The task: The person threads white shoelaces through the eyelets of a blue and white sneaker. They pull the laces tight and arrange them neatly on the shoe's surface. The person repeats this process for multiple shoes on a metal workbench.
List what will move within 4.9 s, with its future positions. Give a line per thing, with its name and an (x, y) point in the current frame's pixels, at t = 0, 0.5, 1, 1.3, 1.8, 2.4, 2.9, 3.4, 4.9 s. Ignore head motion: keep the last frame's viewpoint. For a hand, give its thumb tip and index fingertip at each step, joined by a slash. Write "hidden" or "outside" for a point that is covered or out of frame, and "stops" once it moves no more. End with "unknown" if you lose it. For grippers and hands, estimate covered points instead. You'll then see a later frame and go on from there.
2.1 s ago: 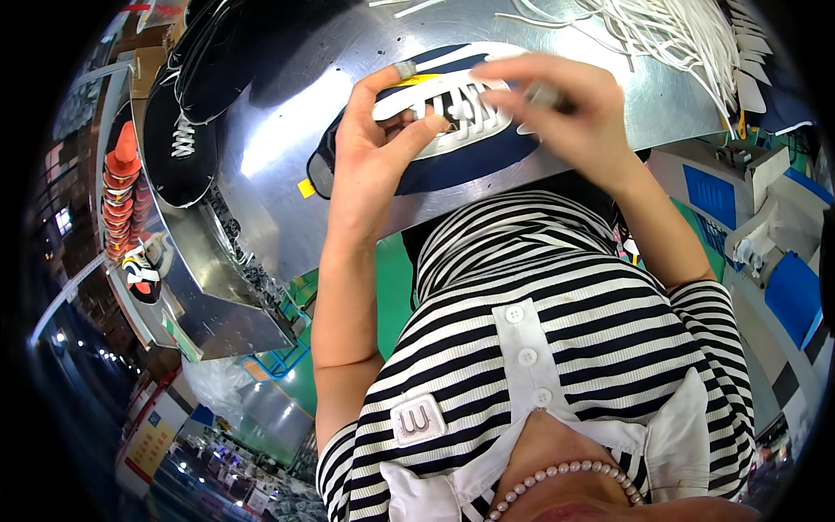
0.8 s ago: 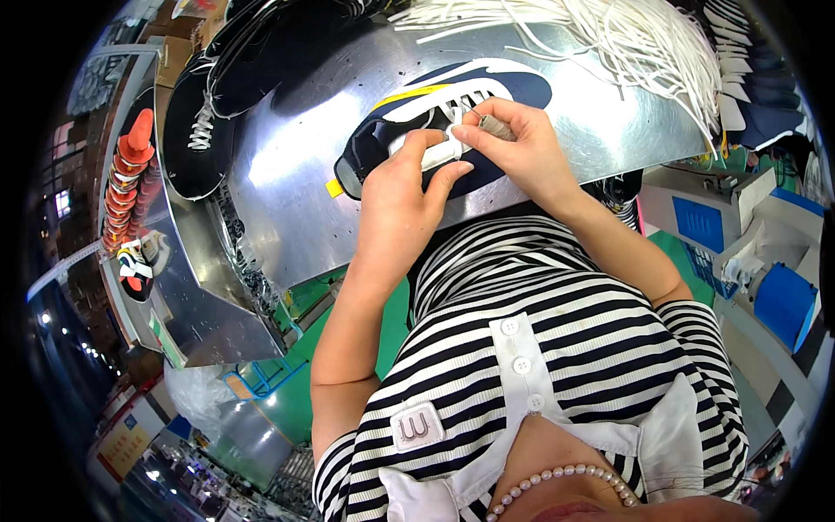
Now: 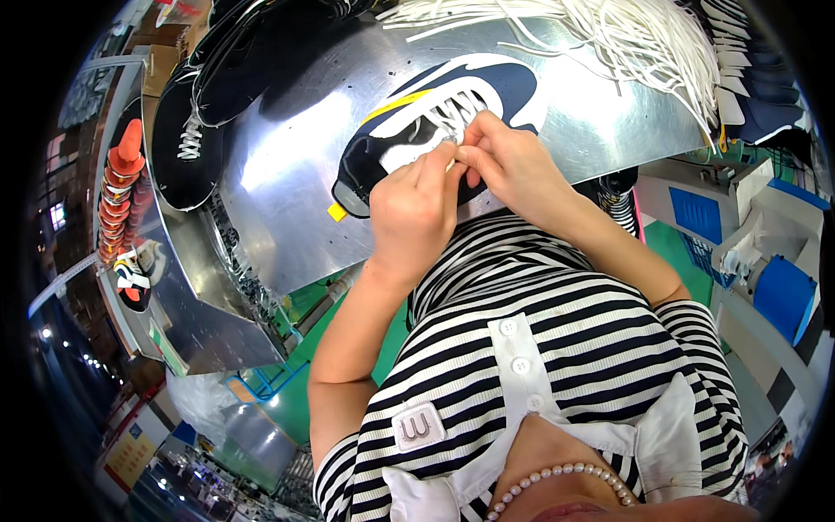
navy and white sneaker upper: (437, 133) (447, 150) (462, 159) (460, 158) (454, 155) (388, 193) (184, 153) (189, 126) (189, 126)
navy and white sneaker upper: hidden hidden hidden hidden hidden hidden (285, 51) (285, 51) (290, 132)
white shoelace: (457, 115) (484, 136) (451, 143) (451, 137) (449, 132) (397, 150) (192, 158) (195, 136) (195, 136)
stack of nested sneaker uppers: (261, 52) (261, 52) (261, 52) (261, 52) (261, 52) (261, 52) (261, 52) (261, 52) (308, 33)
left hand: (462, 171)/(456, 152) (471, 191)/(448, 190) (444, 194)/(432, 179) (415, 158)/(431, 149) (397, 168)/(409, 146) (339, 220)/(344, 174) (206, 85)/(208, 89) (286, 42)/outside (327, 56)/(311, 48)
right hand: (462, 150)/(472, 151) (491, 93)/(494, 81) (467, 97)/(468, 91) (461, 88)/(464, 80) (455, 86)/(459, 79) (443, 96)/(431, 105) (475, 110)/(469, 111) (477, 132)/(471, 125) unknown

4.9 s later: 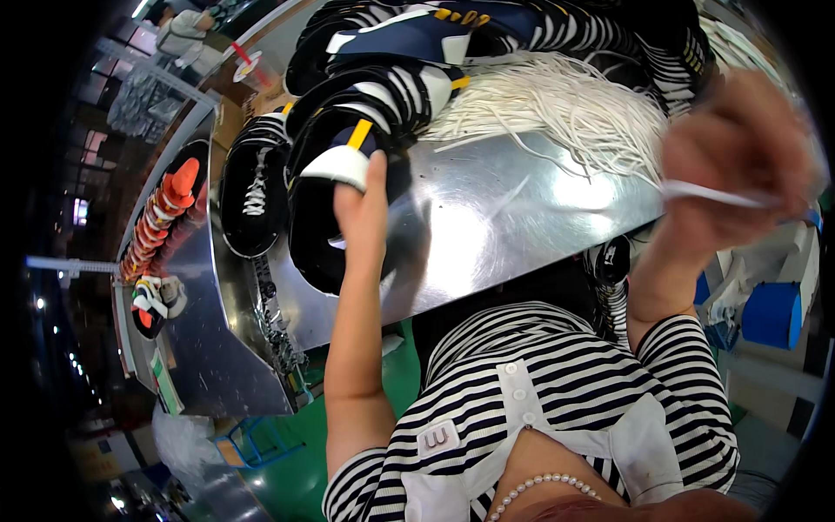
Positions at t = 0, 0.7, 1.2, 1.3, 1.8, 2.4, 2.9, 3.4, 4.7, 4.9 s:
navy and white sneaker upper: (333, 215) (422, 232) (433, 224) (443, 221) (436, 219) (422, 236) (434, 225) (443, 208) (436, 233) (436, 231)
white shoelace: (711, 194) (481, 299) (497, 279) (498, 244) (481, 235) (485, 239) (478, 251) (484, 238) (489, 228) (485, 223)
lacing hook with wrapped handle: hidden hidden hidden (510, 199) (506, 211) (499, 210) (516, 171) hidden hidden (506, 230)
stack of nested sneaker uppers: (365, 137) (342, 166) stops
left hand: (377, 157)/(362, 149) (403, 252)/(385, 230) (440, 191)/(464, 200) (450, 194)/(472, 202) (468, 206)/(464, 194) (471, 218)/(468, 201) (443, 206)/(449, 208) (454, 237)/(448, 225) (470, 220)/(455, 228) (469, 216)/(455, 225)
right hand: (767, 194)/(780, 163) (454, 211)/(457, 190) (472, 193)/(469, 182) (486, 202)/(488, 184) (481, 219)/(490, 194) (491, 215)/(495, 205) (510, 192)/(513, 160) (497, 214)/(494, 219) (489, 201)/(491, 195) (497, 231)/(502, 228)

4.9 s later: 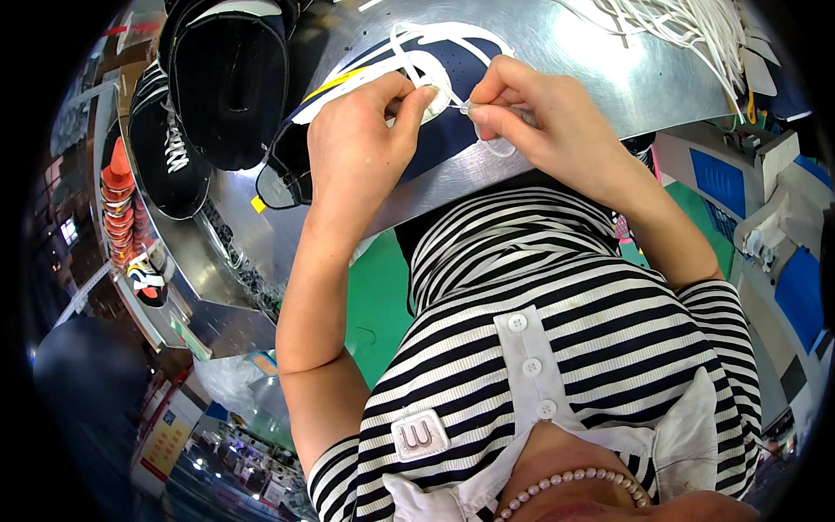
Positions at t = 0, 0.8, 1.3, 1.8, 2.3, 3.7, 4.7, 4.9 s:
navy and white sneaker upper: (398, 107) (380, 118) (376, 128) (383, 124) (425, 99) (414, 103) (418, 102) (437, 102)
white shoelace: (457, 102) (480, 119) (459, 168) (452, 162) (336, 118) (483, 120) (483, 117) (521, 108)
lacing hook with wrapped handle: (493, 112) (619, 23) (512, 56) (511, 59) (567, 38) (520, 80) hidden hidden
left hand: (430, 93)/(411, 107) (417, 147)/(422, 134) (420, 133)/(423, 133) (367, 126)/(364, 121) (226, 239)/(228, 231) (434, 81)/(426, 78) (440, 79)/(432, 59) (286, 235)/(289, 212)
right hand: (478, 115)/(487, 107) (565, 49)/(554, 28) (462, 89)/(479, 44) (472, 87)/(483, 57) (535, 52)/(542, 25) (491, 83)/(492, 68) (453, 44)/(445, 25) (465, 31)/(466, 11)

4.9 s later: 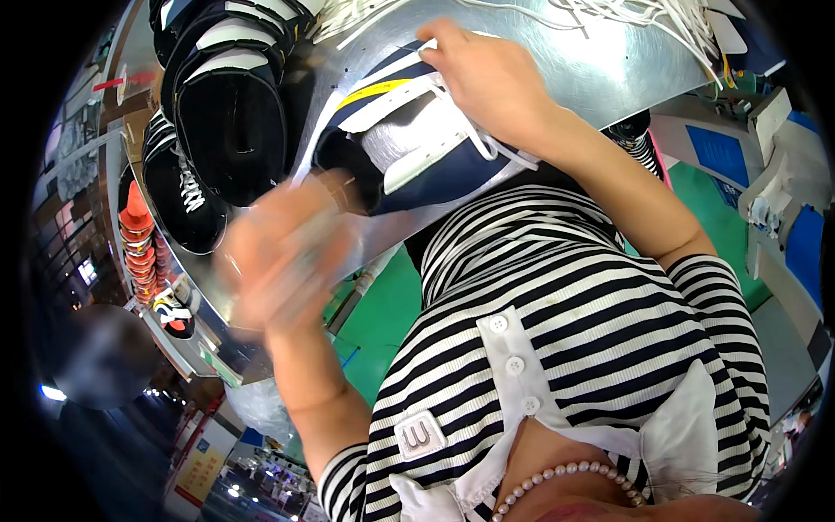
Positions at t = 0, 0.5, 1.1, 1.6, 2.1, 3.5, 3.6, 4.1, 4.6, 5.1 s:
navy and white sneaker upper: (417, 128) (408, 131) (416, 137) (413, 143) (413, 136) (444, 154) (441, 156) (421, 176) (415, 170) (415, 148)
white shoelace: (470, 130) (453, 121) (313, 157) (468, 125) (453, 118) (490, 145) (491, 140) (457, 170) (458, 171) (401, 158)
lacing hook with wrapped handle: hidden hidden hidden hidden (478, 143) (554, 23) (538, 46) (473, 145) (478, 142) (477, 115)
left hand: (293, 269)/(292, 251) (409, 96)/(396, 98) (135, 460)/(137, 446) (435, 155)/(407, 143) (447, 158)/(420, 152) (478, 197)/(452, 192) (475, 201)/(436, 177) (431, 148)/(376, 132) (429, 155)/(374, 134) (414, 170)/(382, 129)
right hand: (430, 57)/(427, 37) (415, 59)/(424, 42) (430, 43)/(432, 28) (483, 122)/(477, 105) (480, 143)/(482, 129) (523, 31)/(513, 6) (532, 5)/outside (450, 153)/(438, 125) (462, 151)/(467, 134) (416, 154)/(416, 124)

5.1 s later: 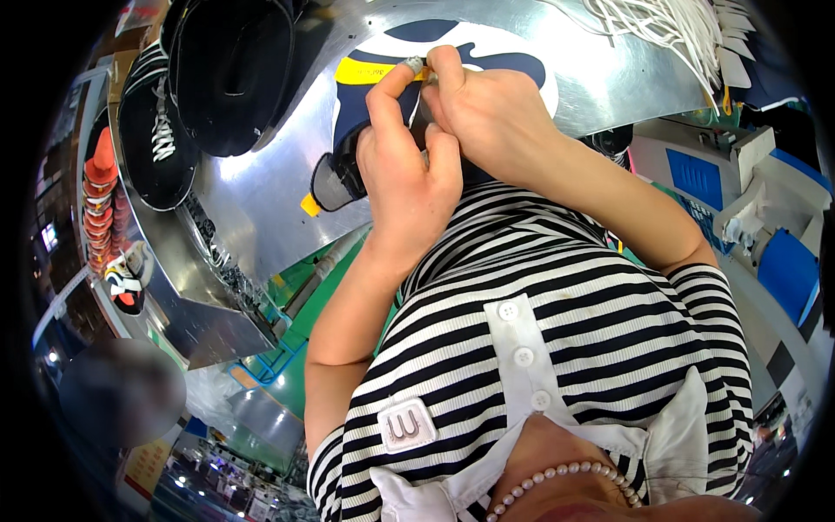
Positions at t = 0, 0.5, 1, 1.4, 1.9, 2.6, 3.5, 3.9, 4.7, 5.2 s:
navy and white sneaker upper: (437, 104) (454, 107) (455, 102) (444, 87) (443, 50) (429, 79) (436, 81) (433, 95) (430, 98) (411, 113)
white shoelace: (420, 111) (476, 118) (489, 93) (485, 75) (479, 50) (461, 63) (475, 56) (451, 66) (450, 87) (450, 101)
lacing hook with wrapped handle: (512, 84) (514, 62) (516, 43) (535, 116) (531, 79) (503, 43) (522, 103) hidden hidden (474, 51)
left hand: (431, 125)/(409, 76) (439, 117)/(423, 73) (398, 108)/(386, 66) (465, 118)/(448, 97) (481, 104)/(477, 76) (457, 100)/(444, 79) (474, 99)/(446, 89) (471, 119)/(459, 108) (453, 138)/(446, 131) (428, 90)/(377, 63)
right hand: (434, 112)/(444, 81) (482, 82)/(491, 57) (491, 49)/(508, 38) (519, 122)/(532, 117) (496, 89)/(498, 92) (480, 51)/(478, 33) (512, 103)/(518, 96) (483, 103)/(492, 90) unknown

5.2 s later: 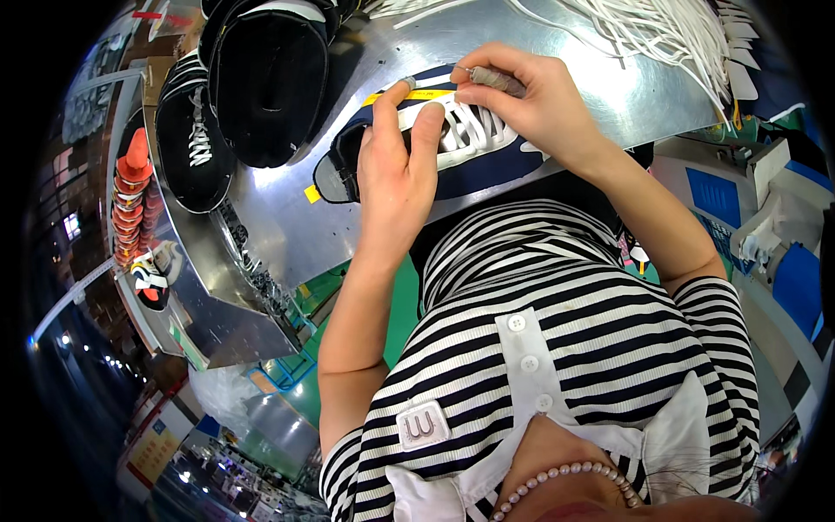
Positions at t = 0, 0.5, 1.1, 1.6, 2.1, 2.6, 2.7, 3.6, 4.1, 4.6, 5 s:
navy and white sneaker upper: (437, 137) (433, 137) (439, 137) (446, 131) (449, 130) (456, 118) (456, 115) (445, 130) (449, 118) (449, 131) (440, 135)
white shoelace: (472, 127) (480, 138) (475, 141) (479, 127) (461, 131) (475, 108) (477, 110) (469, 109) (469, 99) (484, 115) (465, 122)
lacing hook with wrapped handle: (493, 80) (494, 92) (507, 88) (517, 85) (511, 121) (503, 163) (529, 166) (509, 121) (506, 89) (504, 62) (475, 85)
left hand: (452, 116)/(406, 89) (461, 115)/(425, 96) (456, 128)/(429, 101) (444, 121)/(390, 87) (450, 133)/(415, 85) (434, 88)/(403, 70) (440, 110)/(396, 80) (464, 152)/(440, 137) (471, 153)/(463, 132) (480, 176)/(464, 164) (462, 156)/(444, 134)
right hand: (466, 95)/(462, 80) (473, 96)/(467, 79) (478, 117)/(481, 91) (495, 95)/(493, 76) (485, 112)/(472, 98) (486, 185)/(473, 173) (503, 173)/(490, 154) (487, 135)/(490, 119) (481, 142)/(497, 136) (480, 70)/(483, 56) (459, 97)/(462, 85)

